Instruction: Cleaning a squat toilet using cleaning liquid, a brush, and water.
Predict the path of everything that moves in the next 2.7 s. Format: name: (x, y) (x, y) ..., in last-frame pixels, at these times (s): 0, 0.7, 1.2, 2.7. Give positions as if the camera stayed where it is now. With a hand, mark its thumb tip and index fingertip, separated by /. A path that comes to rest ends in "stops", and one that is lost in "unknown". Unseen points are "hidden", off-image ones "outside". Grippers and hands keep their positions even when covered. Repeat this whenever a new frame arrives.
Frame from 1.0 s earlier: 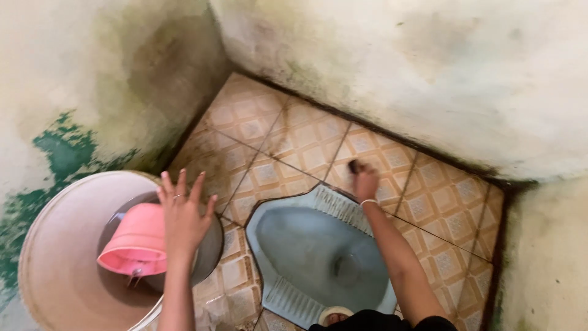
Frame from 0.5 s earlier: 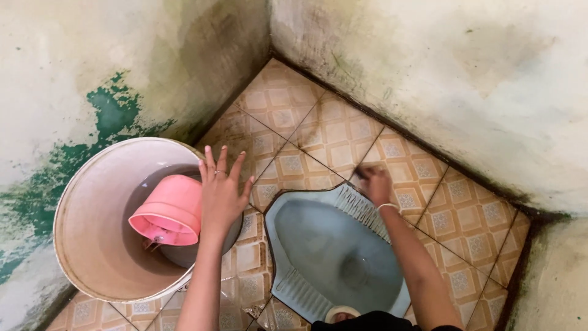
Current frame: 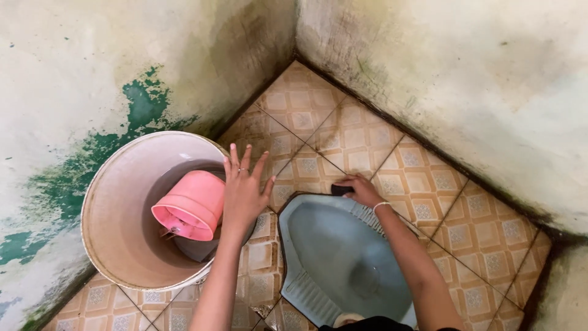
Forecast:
small black scrub brush: (342, 189) (328, 192) (303, 190) (278, 212)
right hand: (341, 200)/(331, 183) (330, 200)/(321, 185) (303, 197)/(291, 192) (288, 213)/(272, 214)

